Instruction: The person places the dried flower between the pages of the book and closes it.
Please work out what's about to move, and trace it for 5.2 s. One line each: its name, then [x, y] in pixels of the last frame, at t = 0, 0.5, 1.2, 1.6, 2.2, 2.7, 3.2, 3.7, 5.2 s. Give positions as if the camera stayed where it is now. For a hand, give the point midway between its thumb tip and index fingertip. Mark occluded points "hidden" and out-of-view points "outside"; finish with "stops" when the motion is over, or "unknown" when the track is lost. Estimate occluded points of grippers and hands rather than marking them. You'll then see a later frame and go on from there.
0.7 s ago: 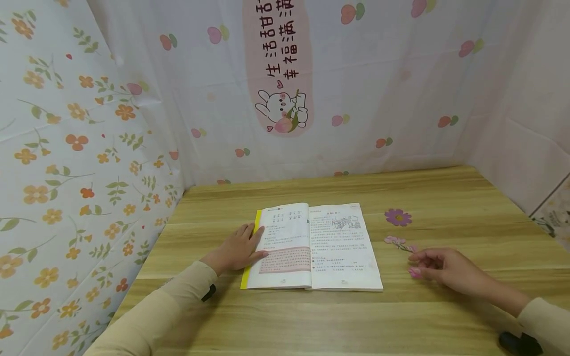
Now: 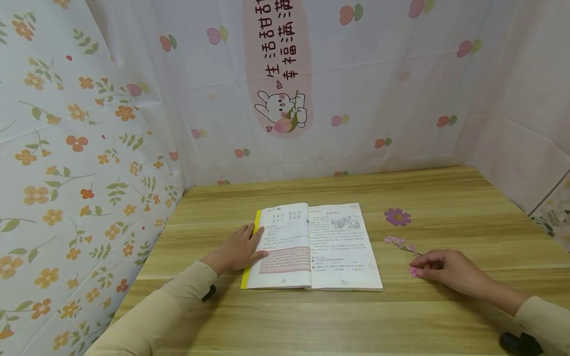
small bright pink dried flower: [414, 271] [414, 271] [399, 259] [370, 248] [332, 237] [318, 241] [315, 246] stops
right hand: [418, 270] [417, 273] [401, 260] [372, 250] [334, 236] [320, 242] [317, 247] [319, 244] [348, 213]

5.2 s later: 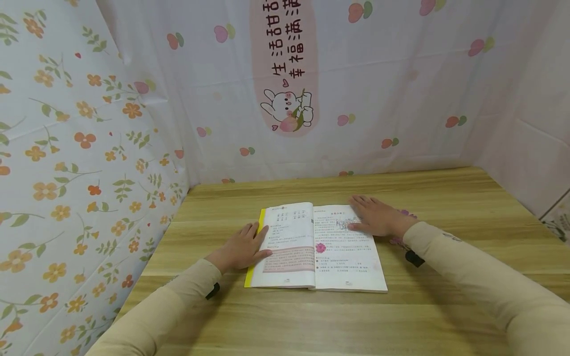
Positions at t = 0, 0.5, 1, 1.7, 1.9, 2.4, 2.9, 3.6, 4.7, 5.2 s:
right hand: [353, 213] [355, 214] [354, 210] [355, 192] [358, 188] [346, 192] [315, 225] [299, 257] [295, 268] [295, 269]

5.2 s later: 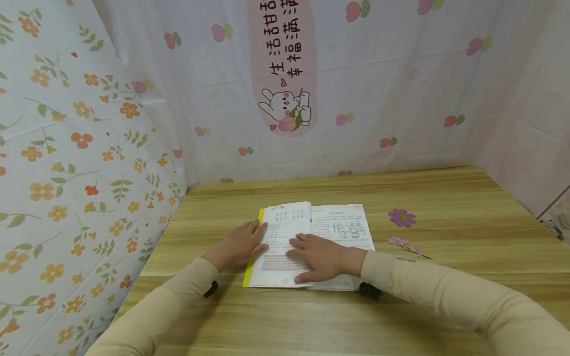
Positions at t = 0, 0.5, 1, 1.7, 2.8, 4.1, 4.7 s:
right hand: [293, 268] [293, 269] [294, 264] [327, 243] [409, 237] [419, 251] [420, 252]

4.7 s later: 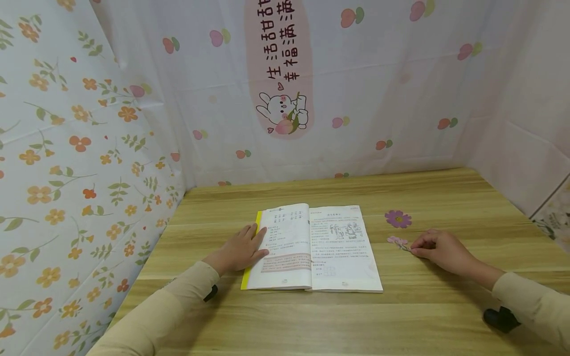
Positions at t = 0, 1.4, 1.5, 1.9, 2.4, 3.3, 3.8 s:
pale pink dried flower sprig with stem: [402, 243] [374, 230] [367, 229] [345, 227] [325, 227] [315, 236] [315, 239]
right hand: [416, 252] [386, 235] [380, 234] [354, 232] [332, 233] [319, 239] [330, 232]

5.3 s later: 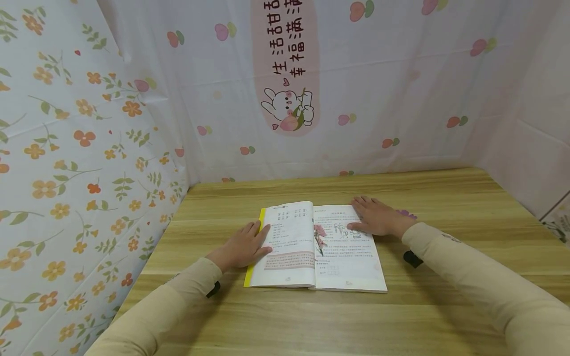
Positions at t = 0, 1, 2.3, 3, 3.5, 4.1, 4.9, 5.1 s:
right hand: [353, 213] [351, 205] [347, 189] [306, 239] [298, 261] [298, 265] stops

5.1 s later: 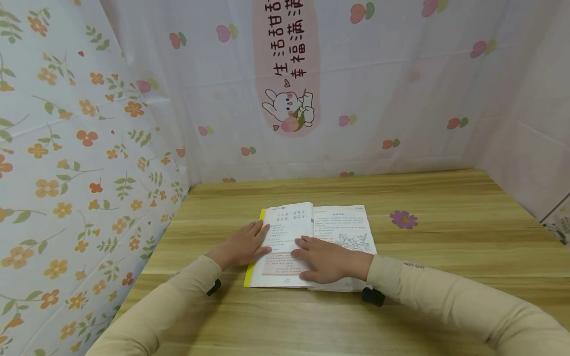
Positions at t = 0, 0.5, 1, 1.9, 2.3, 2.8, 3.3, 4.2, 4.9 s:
purple dried flower: [403, 220] [403, 220] [403, 220] [403, 220] [403, 220] [403, 220] [404, 220] [400, 211] [380, 208]
right hand: [298, 266] [302, 259] [334, 230] [400, 205] [412, 207] [408, 213] [408, 215] [409, 212] [388, 207]

